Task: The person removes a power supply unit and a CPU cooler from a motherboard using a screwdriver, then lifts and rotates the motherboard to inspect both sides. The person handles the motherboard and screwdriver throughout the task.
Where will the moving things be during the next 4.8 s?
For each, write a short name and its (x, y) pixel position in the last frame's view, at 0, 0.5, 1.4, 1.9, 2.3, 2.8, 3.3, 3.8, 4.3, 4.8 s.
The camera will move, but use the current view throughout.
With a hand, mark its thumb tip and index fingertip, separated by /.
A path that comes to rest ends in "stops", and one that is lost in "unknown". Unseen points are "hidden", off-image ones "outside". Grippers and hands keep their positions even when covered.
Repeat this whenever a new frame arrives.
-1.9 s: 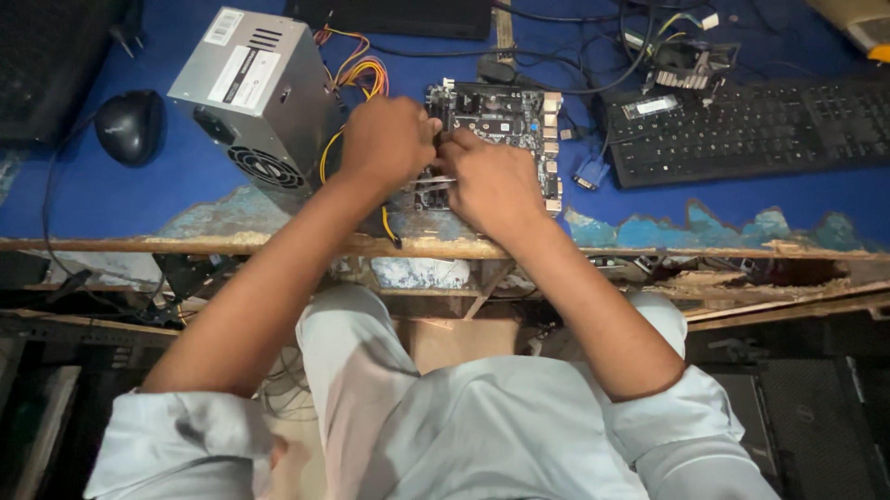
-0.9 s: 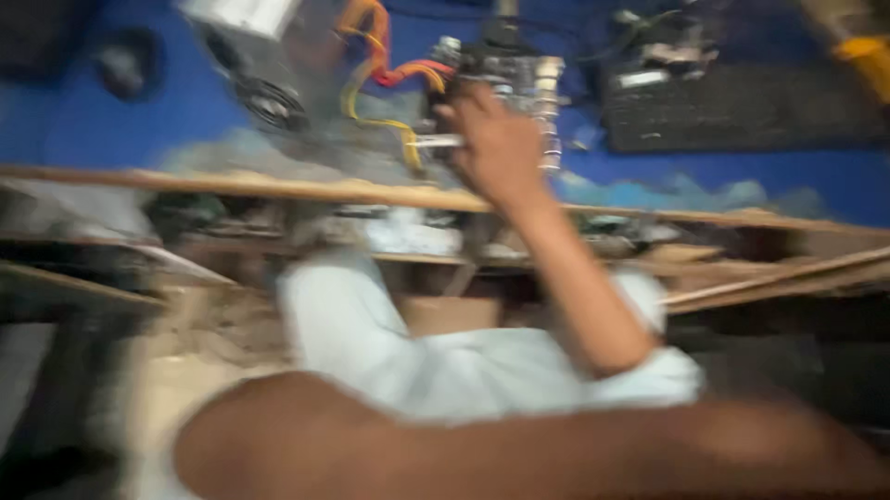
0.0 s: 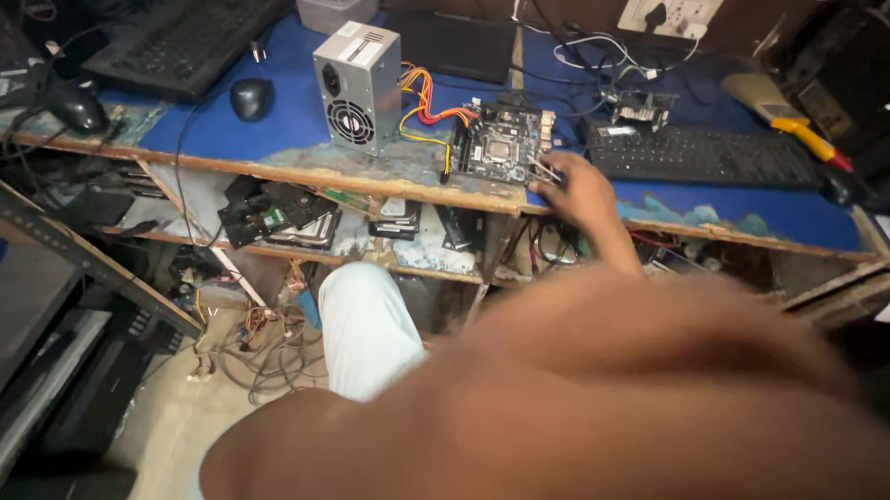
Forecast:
black motherboard: (503, 143) (509, 122) (542, 355) (625, 451) (587, 447) (582, 402) (589, 388) (568, 378) (545, 380) (518, 379)
metal tweezers: (547, 171) (549, 130) (696, 332) (696, 379) (696, 412) (696, 449) (702, 451) (680, 436) (653, 448) (619, 449)
left hand: (508, 387)/(589, 352) (486, 251)/(496, 249) (484, 397)/(497, 362) (531, 471)/(559, 452) (544, 498)/(561, 483) (498, 430)/(521, 394) (536, 484)/(466, 382) (528, 459)/(437, 383) (509, 430)/(415, 381) (482, 405)/(416, 356)
right hand: (537, 188)/(544, 165) (560, 143)/(556, 122) (679, 313)/(635, 290) (637, 398)/(610, 350) (653, 424)/(585, 377) (643, 418)/(635, 381) (653, 417)/(639, 383) (634, 404)/(620, 367) (603, 421)/(593, 389) (611, 454)/(580, 421)

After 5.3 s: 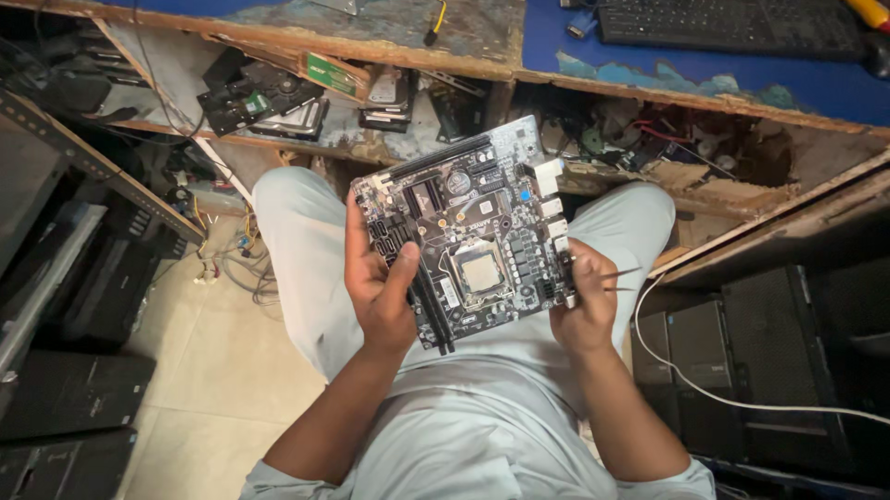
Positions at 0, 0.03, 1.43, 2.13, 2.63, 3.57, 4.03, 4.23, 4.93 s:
left hand: (412, 250)/(357, 190) (412, 250)/(357, 189) (438, 255)/(361, 177) (436, 257)/(355, 181) (436, 258)/(355, 180) (441, 292)/(352, 181) (438, 293)/(354, 178) stops
right hand: (590, 257)/(541, 243) (588, 258)/(539, 245) (575, 244)/(539, 236) stops

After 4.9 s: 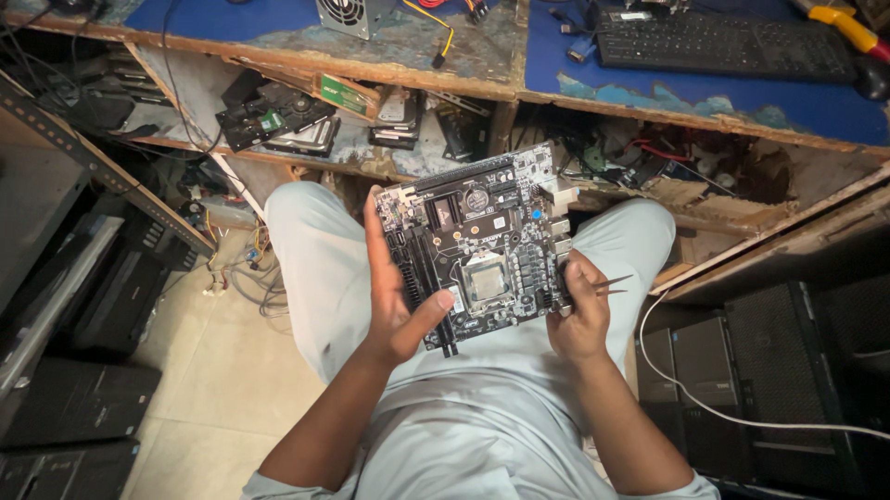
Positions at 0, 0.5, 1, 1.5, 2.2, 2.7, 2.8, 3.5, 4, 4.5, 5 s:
metal tweezers: (608, 286) (605, 287) (606, 283) (603, 278) (599, 277) (597, 276) (596, 276) (596, 271) (596, 271) (593, 271) (605, 276)
left hand: (447, 296)/(371, 195) (353, 295)/(374, 197) (363, 280)/(383, 193) (370, 264)/(389, 190) (374, 259)/(388, 193) (377, 256)/(387, 189) (377, 254)/(387, 188) (383, 252)/(390, 186) (392, 258)/(392, 188) unknown
right hand: (578, 261)/(541, 256) (572, 261)/(536, 253) (574, 258)/(540, 247) (570, 258)/(542, 258) (565, 257)/(537, 255) (563, 256)/(535, 252) (561, 254)/(533, 253) (563, 251)/(536, 257) (563, 252)/(540, 263) (562, 253)/(538, 262) (574, 256)/(547, 257)

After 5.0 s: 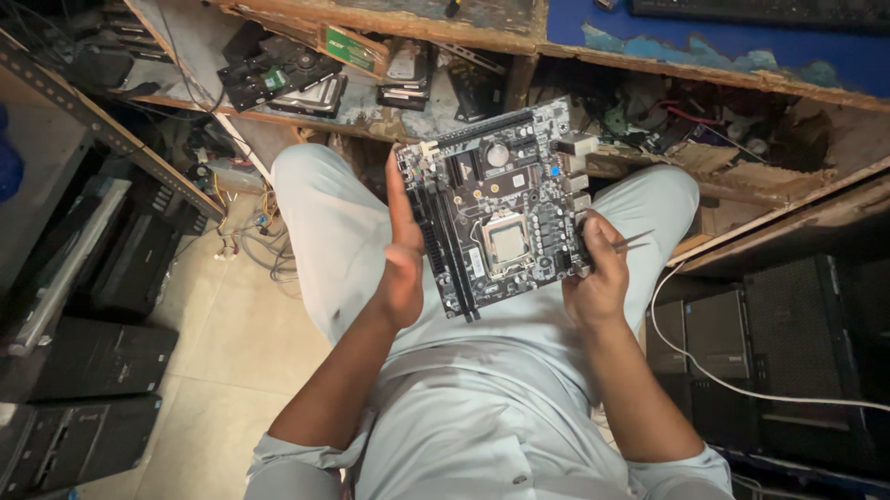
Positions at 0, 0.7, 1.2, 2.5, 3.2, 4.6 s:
left hand: (387, 254)/(392, 150) (385, 266)/(396, 155) (378, 251)/(388, 155) (377, 242)/(391, 147) (379, 237)/(393, 147) (380, 262)/(393, 148)
right hand: (595, 220)/(565, 221) (608, 224)/(573, 224) (603, 229)/(565, 218) (636, 228)/(571, 198) (631, 214)/(559, 192) (617, 218)/(556, 204)

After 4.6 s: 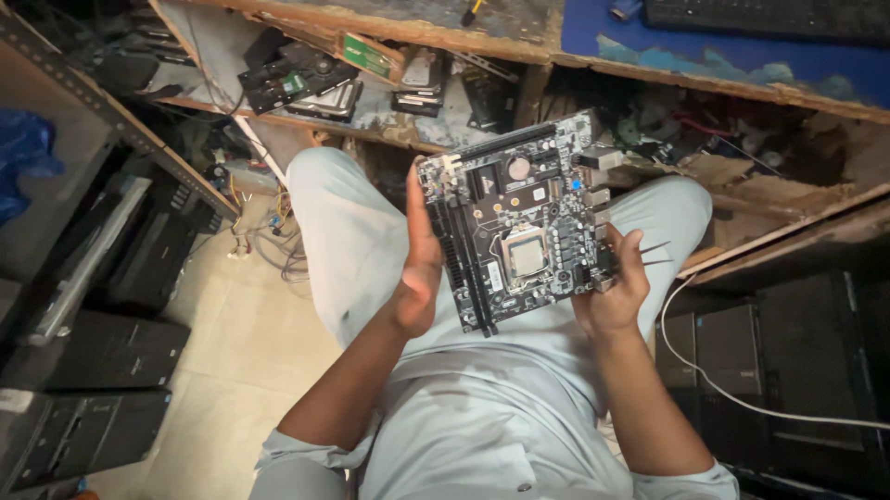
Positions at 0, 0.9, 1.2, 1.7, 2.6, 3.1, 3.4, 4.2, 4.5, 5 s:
black motherboard: (515, 221) (519, 227) (518, 227) (523, 232) (530, 236) (522, 229) (511, 238) (514, 241) (512, 244) (506, 251)
metal tweezers: (649, 256) (646, 263) (643, 265) (644, 267) (646, 274) (638, 264) (641, 276) (642, 286) (640, 292) (638, 318)
left hand: (404, 283)/(415, 166) (414, 306)/(417, 173) (417, 311)/(416, 175) (419, 310)/(421, 173) (424, 287)/(422, 182) (413, 253)/(420, 178) (400, 231)/(427, 196) (405, 230)/(425, 196) (400, 227)/(421, 193) (386, 223)/(414, 184)
right hand: (641, 234)/(578, 220) (628, 237)/(578, 220) (627, 242)/(578, 223) (630, 244)/(580, 214) (634, 263)/(589, 221) (622, 248)/(583, 234) (618, 254)/(580, 262) (618, 274)/(587, 262) (618, 283)/(591, 281) (598, 304)/(578, 274)

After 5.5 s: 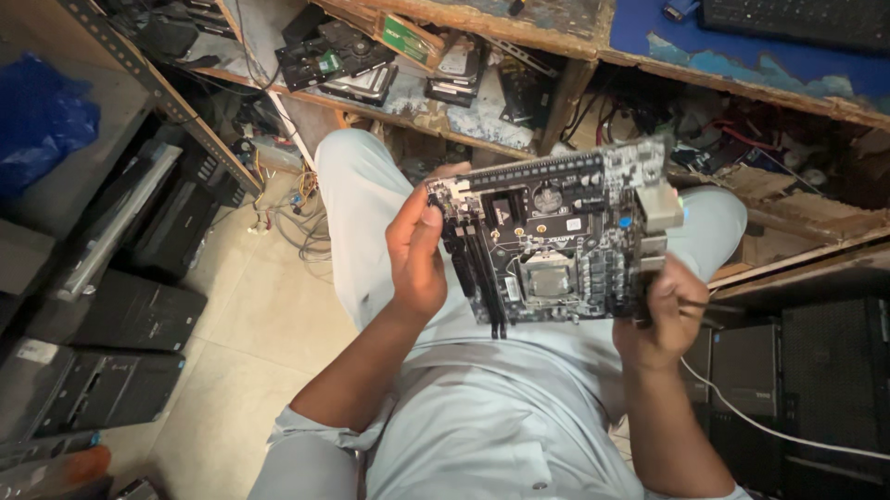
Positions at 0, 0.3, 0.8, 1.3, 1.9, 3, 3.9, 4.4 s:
black motherboard: (549, 237) (559, 240) (554, 236) (554, 237) (559, 238) (589, 237) (562, 250) (551, 255)
metal tweezers: (698, 308) (722, 299) (710, 289) (700, 311) (690, 295) (637, 263) (649, 278) (659, 291)
left hand: (432, 209)/(459, 172) (445, 213)/(472, 193) (450, 209)/(470, 195) (439, 211)/(463, 202) (453, 216)/(472, 215) (515, 271)/(525, 236) (476, 255)/(490, 237) (453, 238)/(480, 231)
right hand: (668, 289)/(635, 279) (689, 264)/(638, 254) (674, 259)/(638, 268) (661, 276)/(626, 265) (657, 265)/(626, 258) (602, 244)/(584, 231) (608, 258)/(598, 258) (616, 270)/(609, 288)

